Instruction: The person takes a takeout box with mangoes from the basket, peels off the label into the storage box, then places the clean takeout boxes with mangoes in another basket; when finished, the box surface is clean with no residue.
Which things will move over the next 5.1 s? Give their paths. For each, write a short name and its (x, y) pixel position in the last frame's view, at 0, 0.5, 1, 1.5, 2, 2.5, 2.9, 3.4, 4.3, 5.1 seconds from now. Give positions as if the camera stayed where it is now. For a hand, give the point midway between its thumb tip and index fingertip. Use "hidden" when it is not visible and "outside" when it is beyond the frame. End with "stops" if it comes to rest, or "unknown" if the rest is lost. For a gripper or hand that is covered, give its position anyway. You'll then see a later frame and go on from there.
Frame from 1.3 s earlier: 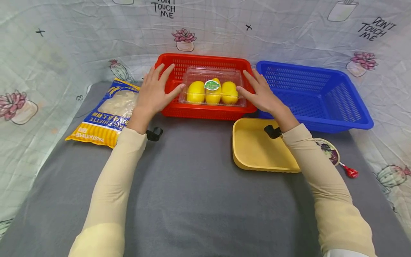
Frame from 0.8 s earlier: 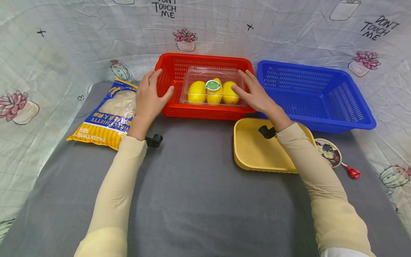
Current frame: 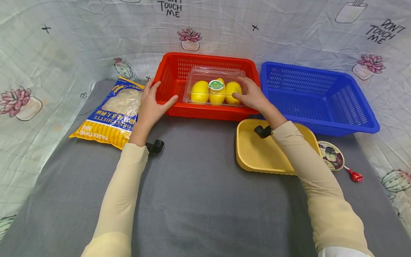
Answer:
clear plastic box of mangoes: (216, 87) (209, 86) (208, 87) (207, 87) (207, 87) (207, 88) (207, 88) (207, 84) (206, 79) (206, 74)
round green and white label: (216, 85) (208, 84) (208, 84) (205, 85) (205, 85) (204, 85) (204, 85) (205, 81) (205, 75) (206, 68)
right hand: (233, 85) (232, 87) (233, 85) (232, 88) (234, 87) (233, 86) (233, 86) (235, 84) (237, 80) (240, 75)

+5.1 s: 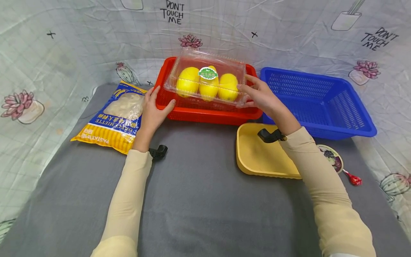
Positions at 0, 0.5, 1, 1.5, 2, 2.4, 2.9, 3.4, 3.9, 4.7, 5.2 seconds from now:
clear plastic box of mangoes: (207, 79) (207, 79) (207, 80) (205, 87) (205, 95) (203, 101) (204, 109) (201, 119) (197, 128) (191, 142) (191, 144)
round green and white label: (207, 73) (208, 73) (207, 76) (206, 83) (205, 93) (203, 100) (204, 108) (201, 119) (197, 127) (191, 141) (190, 143)
left hand: (164, 93) (166, 90) (160, 84) (157, 85) (157, 88) (155, 94) (155, 104) (153, 116) (147, 125) (143, 136) (147, 137)
right hand: (240, 80) (242, 80) (242, 82) (243, 88) (243, 96) (243, 102) (244, 110) (243, 121) (239, 130) (230, 145) (228, 146)

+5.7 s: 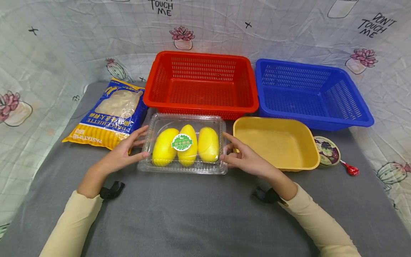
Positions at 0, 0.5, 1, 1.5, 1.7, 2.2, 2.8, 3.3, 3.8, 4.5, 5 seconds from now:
left hand: (147, 139) (148, 139) (148, 139) (148, 137) (149, 134) (157, 131) stops
right hand: (220, 145) (220, 147) (220, 150) (223, 150) (219, 148) (204, 148) (193, 148) (190, 142) (185, 138) stops

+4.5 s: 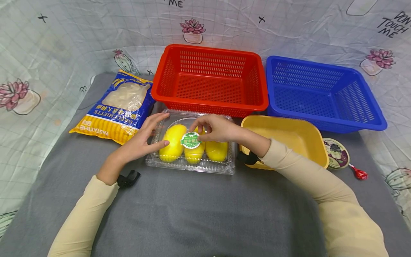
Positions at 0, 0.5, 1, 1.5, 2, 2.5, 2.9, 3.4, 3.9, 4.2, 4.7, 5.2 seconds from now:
round green and white label: (191, 140) (191, 141) (191, 140) (194, 143) (205, 141) (217, 139) (225, 139) (242, 139) (255, 143) (259, 144) (264, 147) (266, 147)
right hand: (193, 137) (193, 136) (192, 134) (196, 135) (207, 134) (221, 131) (229, 131) (247, 133) (260, 137) (264, 140) (270, 142) (271, 142)

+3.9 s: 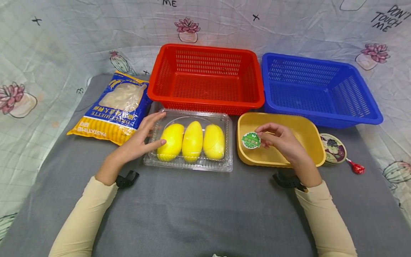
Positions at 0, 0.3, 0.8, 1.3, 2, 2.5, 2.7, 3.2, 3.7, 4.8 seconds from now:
round green and white label: (251, 140) (256, 142) (261, 144) (263, 144) stops
right hand: (256, 134) (261, 137) (267, 139) (268, 139) (272, 138) (277, 137) (282, 135) (296, 130) (314, 126) (336, 116)

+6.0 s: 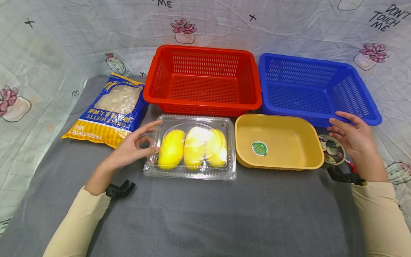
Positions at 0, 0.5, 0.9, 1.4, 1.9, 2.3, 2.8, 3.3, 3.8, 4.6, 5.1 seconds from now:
clear plastic box of mangoes: (192, 146) (193, 142) (195, 139) (206, 131) (223, 122) (231, 113) (244, 104) (258, 98) (269, 90) (284, 74) (292, 71)
left hand: (158, 136) (156, 130) (153, 127) (161, 116) (174, 105) (184, 98) (198, 90) (212, 83) (223, 75) (235, 65) (243, 61)

